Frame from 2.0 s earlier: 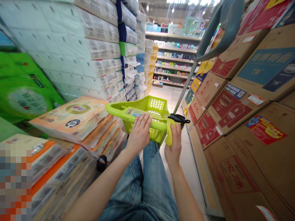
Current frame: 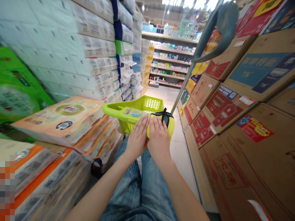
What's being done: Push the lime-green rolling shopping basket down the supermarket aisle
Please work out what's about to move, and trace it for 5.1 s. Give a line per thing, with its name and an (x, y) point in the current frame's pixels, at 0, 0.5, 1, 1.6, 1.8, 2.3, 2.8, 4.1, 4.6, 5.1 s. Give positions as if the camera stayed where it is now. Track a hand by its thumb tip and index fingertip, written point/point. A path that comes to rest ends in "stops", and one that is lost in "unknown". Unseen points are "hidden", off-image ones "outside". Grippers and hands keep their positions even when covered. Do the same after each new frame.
yellow cloth with black strap: (162, 123) (173, 121) (162, 123) (173, 125) (162, 127) (176, 124) (162, 125) (175, 124) (163, 123) (176, 124)
right hand: (155, 134)/(150, 118) (176, 133)/(174, 116) (156, 136)/(149, 119) (169, 137)/(170, 119) (155, 141)/(151, 122) (178, 132)/(174, 117) (156, 141)/(150, 122) (176, 133)/(173, 117) (157, 136)/(151, 118) (176, 131)/(174, 117)

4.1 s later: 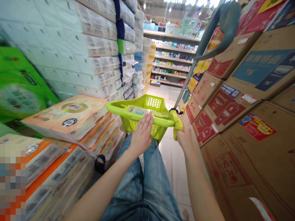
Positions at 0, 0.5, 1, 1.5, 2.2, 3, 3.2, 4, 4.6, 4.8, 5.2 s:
yellow cloth with black strap: (177, 121) (165, 120) (178, 121) (167, 121) (176, 123) (174, 124) (166, 123) (166, 123) (167, 122) (174, 124) (166, 123)
right hand: (178, 130)/(175, 114) (159, 133)/(153, 115) (178, 128)/(176, 114) (159, 132)/(155, 115) (172, 136)/(175, 117) (171, 137)/(173, 118) (159, 136)/(155, 119) (157, 136)/(153, 120) (160, 136)/(154, 119) (171, 139)/(166, 119) (159, 135)/(153, 118)

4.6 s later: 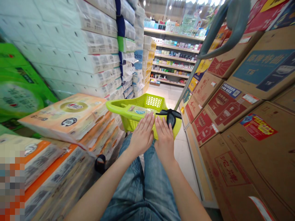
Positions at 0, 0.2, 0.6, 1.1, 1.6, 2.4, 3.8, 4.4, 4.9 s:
yellow cloth with black strap: (169, 123) (176, 124) (168, 123) (170, 123) (176, 123) (169, 124) (169, 123) (168, 124) (179, 123)
right hand: (162, 137)/(155, 119) (172, 139)/(168, 120) (160, 135)/(154, 118) (163, 135)/(160, 119) (169, 136)/(170, 118) (161, 136)/(158, 119) (162, 135)/(158, 117) (160, 135)/(157, 117) (171, 136)/(173, 116)

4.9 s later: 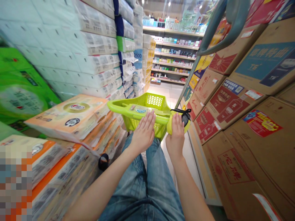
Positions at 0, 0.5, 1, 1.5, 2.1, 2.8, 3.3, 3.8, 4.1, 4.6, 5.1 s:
yellow cloth with black strap: (179, 121) (179, 120) (178, 121) (170, 123) (175, 122) (175, 121) (179, 122) (178, 120) (168, 121) (176, 122) (179, 120)
right hand: (172, 133)/(174, 114) (174, 134)/(173, 115) (173, 135)/(170, 115) (164, 136)/(159, 119) (171, 137)/(165, 119) (167, 132)/(164, 116) (173, 135)/(170, 117) (175, 134)/(170, 117) (162, 134)/(156, 118) (169, 134)/(165, 116) (175, 136)/(172, 117)

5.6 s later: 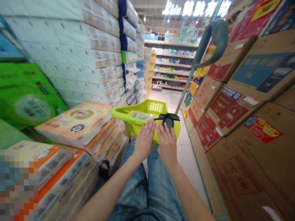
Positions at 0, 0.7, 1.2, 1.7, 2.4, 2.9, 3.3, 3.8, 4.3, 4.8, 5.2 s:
yellow cloth with black strap: (168, 126) (168, 126) (167, 127) (176, 128) (174, 127) (179, 127) (169, 127) (174, 128) (180, 128) (175, 130) (169, 128)
right hand: (164, 141)/(156, 125) (165, 142)/(157, 125) (161, 140)/(155, 123) (170, 141)/(165, 123) (167, 139)/(161, 123) (178, 141)/(174, 124) (166, 144)/(157, 126) (167, 141)/(161, 123) (177, 144)/(173, 125) (172, 145)/(165, 126) (163, 141)/(157, 124)

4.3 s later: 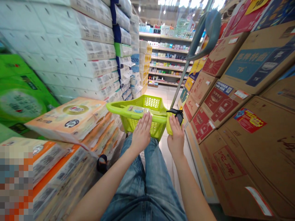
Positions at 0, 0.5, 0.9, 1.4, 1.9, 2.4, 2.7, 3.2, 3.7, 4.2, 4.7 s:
yellow cloth with black strap: (174, 120) (170, 122) (164, 121) (175, 120) (174, 121) (164, 121) (176, 121) (172, 121) (164, 121) (164, 121) (172, 119)
right hand: (172, 136)/(168, 117) (167, 136)/(160, 119) (158, 133)/(153, 117) (170, 134)/(166, 116) (171, 135)/(165, 118) (160, 137)/(152, 120) (172, 134)/(170, 116) (168, 135)/(163, 119) (160, 134)/(153, 119) (157, 134)/(151, 117) (165, 132)/(162, 114)

